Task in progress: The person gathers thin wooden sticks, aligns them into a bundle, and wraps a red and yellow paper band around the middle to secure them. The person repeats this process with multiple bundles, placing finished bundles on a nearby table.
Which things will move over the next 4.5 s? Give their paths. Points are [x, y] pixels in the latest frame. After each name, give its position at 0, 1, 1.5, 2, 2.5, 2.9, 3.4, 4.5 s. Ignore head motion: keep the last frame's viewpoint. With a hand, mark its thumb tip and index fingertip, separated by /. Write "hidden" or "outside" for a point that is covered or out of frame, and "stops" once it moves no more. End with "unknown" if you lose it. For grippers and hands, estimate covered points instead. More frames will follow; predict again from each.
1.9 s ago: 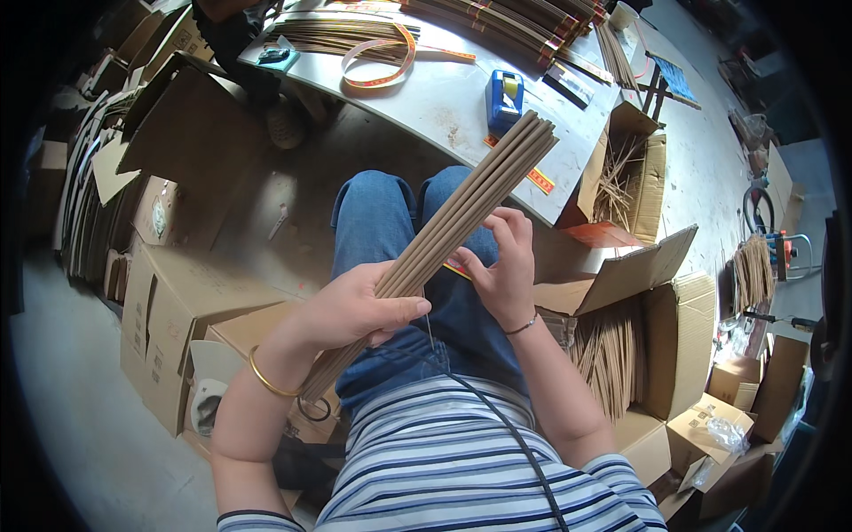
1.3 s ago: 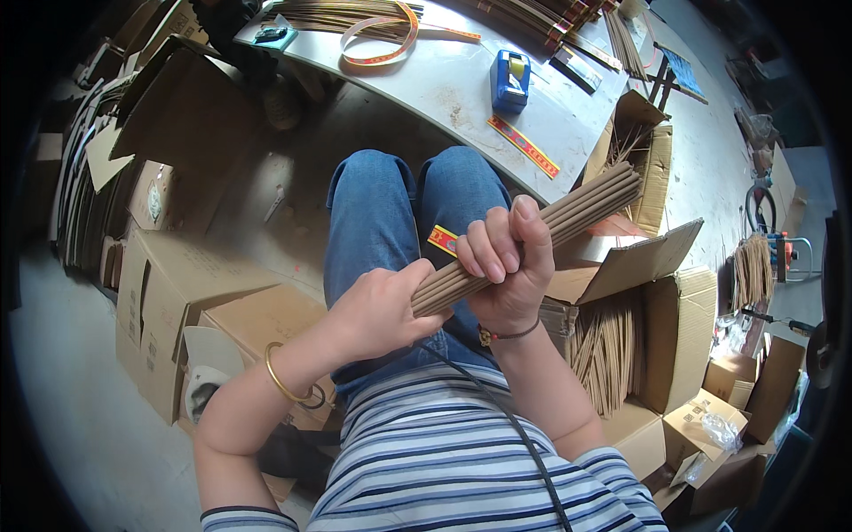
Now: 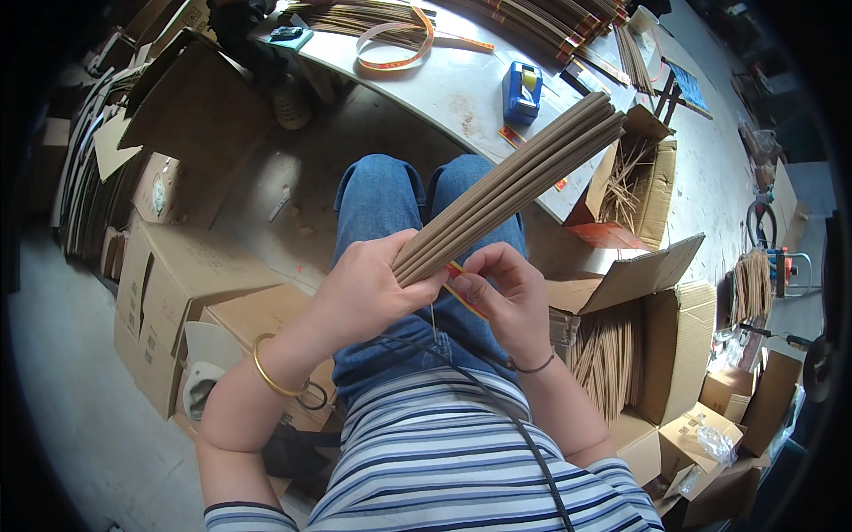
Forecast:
bundle of thin wooden sticks: [437, 245] [452, 262] [454, 264] [458, 258] [481, 303] [481, 304] [489, 325] [435, 320]
red and yellow paper band: [462, 289] [451, 286] [450, 289] [449, 283] [463, 317] [455, 271] [451, 335] [463, 339]
left hand: [447, 280]/[435, 260] [438, 298]/[421, 263] [444, 309]/[420, 271] [453, 266]/[421, 278] [478, 305]/[430, 335] [467, 314]/[424, 315] [467, 340]/[440, 318] [428, 340]/[430, 307]
right hand: [458, 278]/[461, 274] [451, 288]/[459, 287] [451, 291]/[456, 292] [446, 300]/[448, 285] [456, 278]/[479, 272] [454, 334]/[467, 303] [457, 374]/[444, 305] [479, 342]/[459, 322]

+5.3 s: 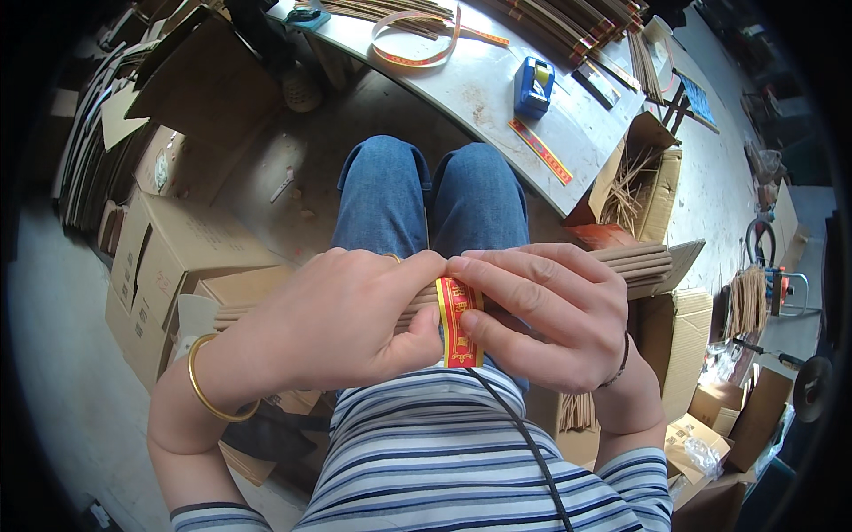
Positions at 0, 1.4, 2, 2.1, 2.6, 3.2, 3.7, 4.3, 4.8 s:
bundle of thin wooden sticks: [450, 298] [499, 204] [493, 185] [494, 176] [439, 137] [443, 142] [443, 135] [469, 158] [494, 192]
red and yellow paper band: [459, 317] [456, 276] [460, 240] [460, 226] [421, 171] [423, 176] [426, 169] [446, 194] [466, 229]
piece of clear tape: hidden hidden hidden hidden hidden [541, 100] [524, 126] [454, 216] [471, 259]
left hand: [417, 319]/[428, 289] [425, 235]/[477, 265] [434, 204]/[478, 227] [449, 202]/[468, 187] [407, 146]/[441, 165] [409, 154]/[444, 173] [410, 140]/[451, 159] [428, 171]/[462, 167] [452, 217]/[488, 197]
right hand: [474, 329]/[470, 315] [471, 295]/[491, 278] [462, 251]/[469, 222] [462, 236]/[468, 216] [551, 104]/[548, 109] [544, 106]/[532, 109] [524, 123]/[523, 130] [459, 222]/[465, 201] [475, 261]/[469, 239]

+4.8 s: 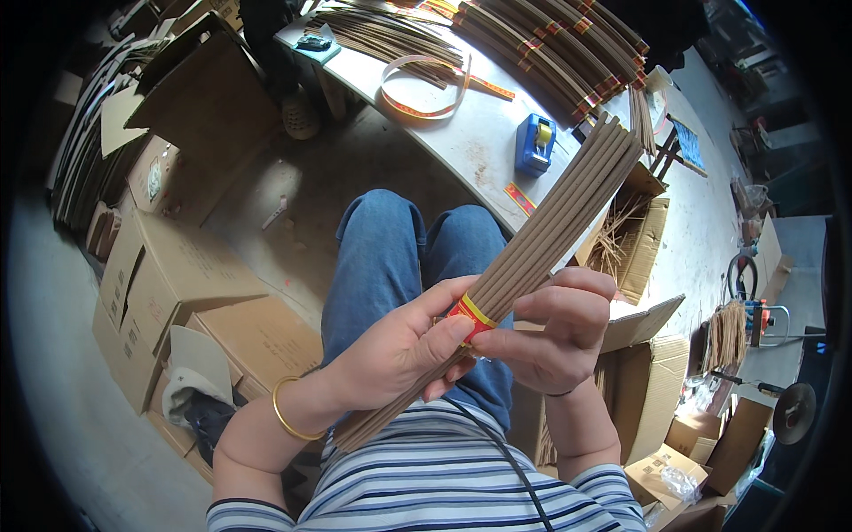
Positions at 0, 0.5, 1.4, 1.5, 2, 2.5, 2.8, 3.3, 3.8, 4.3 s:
bundle of thin wooden sticks: [499, 286] [513, 301] [494, 287] [495, 286] [503, 304] [506, 310] [509, 311] [506, 301] [498, 297] [498, 293]
red and yellow paper band: [471, 319] [487, 332] [462, 315] [462, 316] [475, 331] [480, 338] [479, 338] [473, 331] [467, 325] [469, 322]
piece of clear tape: [475, 350] [499, 356] hidden hidden hidden hidden hidden hidden hidden hidden
left hand: [463, 315]/[491, 283] [484, 331]/[506, 287] [466, 326]/[478, 265] [466, 326]/[480, 267] [473, 333]/[501, 287] [475, 335]/[502, 297] [481, 338]/[505, 295] [476, 340]/[490, 285] [471, 332]/[485, 278] [467, 331]/[480, 274]
right hand: [477, 347]/[477, 338] [488, 378]/[496, 359] [487, 367]/[502, 351] [485, 370]/[500, 355] [479, 376]/[484, 366] [488, 356]/[485, 379] [486, 352]/[490, 373] [480, 363]/[494, 336] [481, 352]/[491, 328] [469, 353]/[500, 315]

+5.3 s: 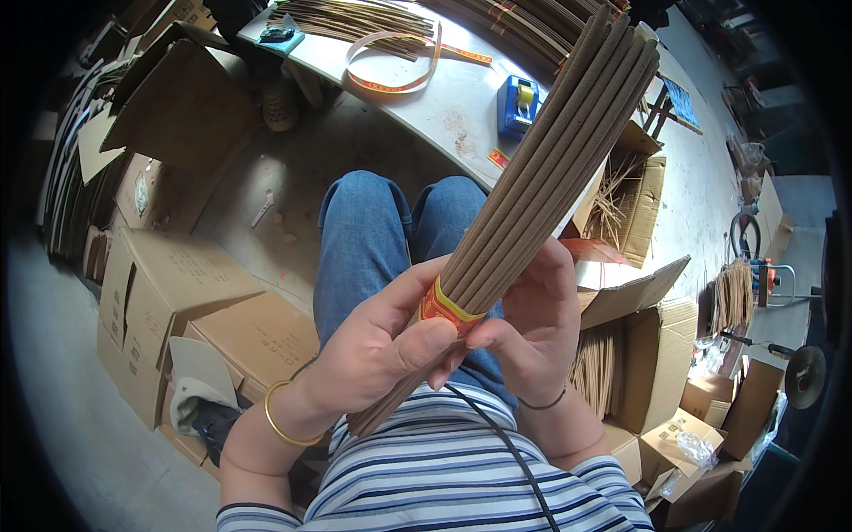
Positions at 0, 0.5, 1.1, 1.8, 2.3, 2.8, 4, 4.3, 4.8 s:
bundle of thin wooden sticks: [495, 250] [478, 255] [481, 270] [472, 275] [480, 282] stops
left hand: [440, 330]/[474, 260] [450, 328]/[465, 262] [446, 336]/[463, 260] [444, 312]/[470, 269] [458, 320]/[480, 273] [447, 310]/[480, 270] [448, 306]/[485, 276] [456, 308]/[487, 276] [458, 309]/[488, 280]
right hand: [466, 341]/[511, 222] [488, 339]/[470, 311] [482, 353]/[469, 334] [492, 342]/[464, 319] [499, 360]/[479, 326] [480, 341]/[469, 329] [480, 351]/[469, 343] [483, 365]/[460, 343] [479, 364]/[469, 342]

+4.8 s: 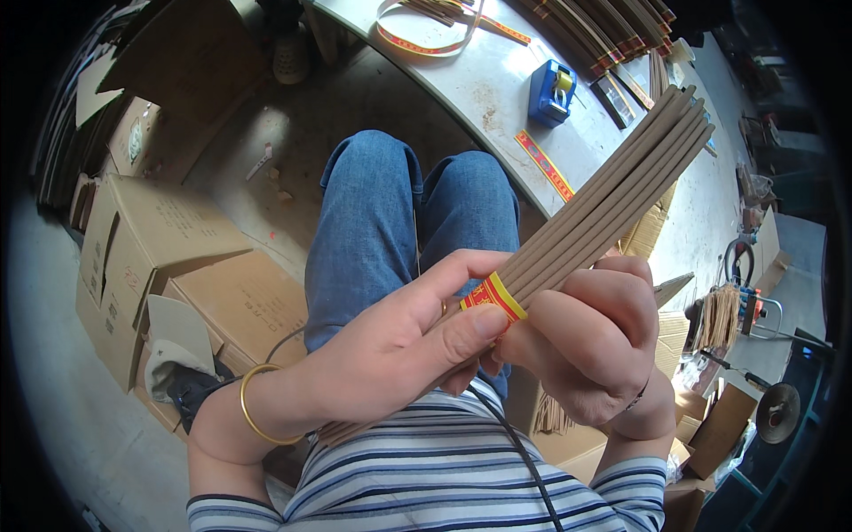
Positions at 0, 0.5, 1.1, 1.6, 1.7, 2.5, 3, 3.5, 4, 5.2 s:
bundle of thin wooden sticks: [523, 277] [527, 281] [531, 290] [530, 292] [531, 292] [525, 275] [523, 275] [517, 284] [519, 286] [527, 308]
red and yellow paper band: [493, 302] [496, 307] [499, 316] [499, 313] [500, 313] [489, 308] [489, 311] [487, 311] [488, 307] [493, 324]
left hand: [500, 305]/[523, 272] [496, 305]/[523, 271] [502, 313]/[530, 283] [506, 321]/[528, 286] [509, 323]/[531, 288] [490, 311]/[518, 278] [501, 323]/[522, 279] [500, 320]/[524, 284] [499, 318]/[528, 284] [506, 350]/[522, 299]
right hand: [503, 365]/[503, 342] [493, 343]/[485, 366] [507, 350]/[511, 354] [512, 371]/[523, 338] [509, 363]/[523, 342] [529, 370]/[555, 361] [526, 377]/[540, 351] [523, 360]/[514, 327] [507, 352]/[515, 331] [508, 340]/[533, 295]

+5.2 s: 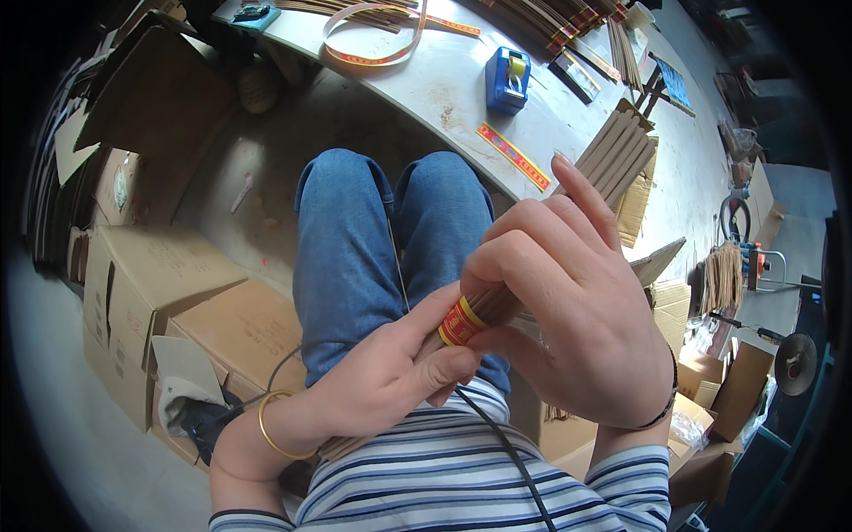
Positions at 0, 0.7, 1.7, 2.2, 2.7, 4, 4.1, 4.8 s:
bundle of thin wooden sticks: [490, 303] [448, 221] [323, 154] [391, 19] [467, 30] [381, 155] [393, 156] [391, 155]
red and yellow paper band: [461, 323] [406, 314] [376, 242] [434, 163] hidden hidden hidden hidden
stack of red and yellow paper strips: [514, 156] [514, 156] [514, 156] [514, 156] [514, 156] [480, 190] [473, 200] [533, 149]
left hand: [471, 349]/[491, 294] [374, 317]/[441, 239] outside unknown
right hand: [475, 338]/[486, 291] [433, 323]/[408, 268] [388, 345]/[400, 318] [378, 205]/[399, 190] [414, 83]/[421, 79] [487, 185]/[491, 186] [478, 199]/[482, 200] [550, 143]/[549, 146]

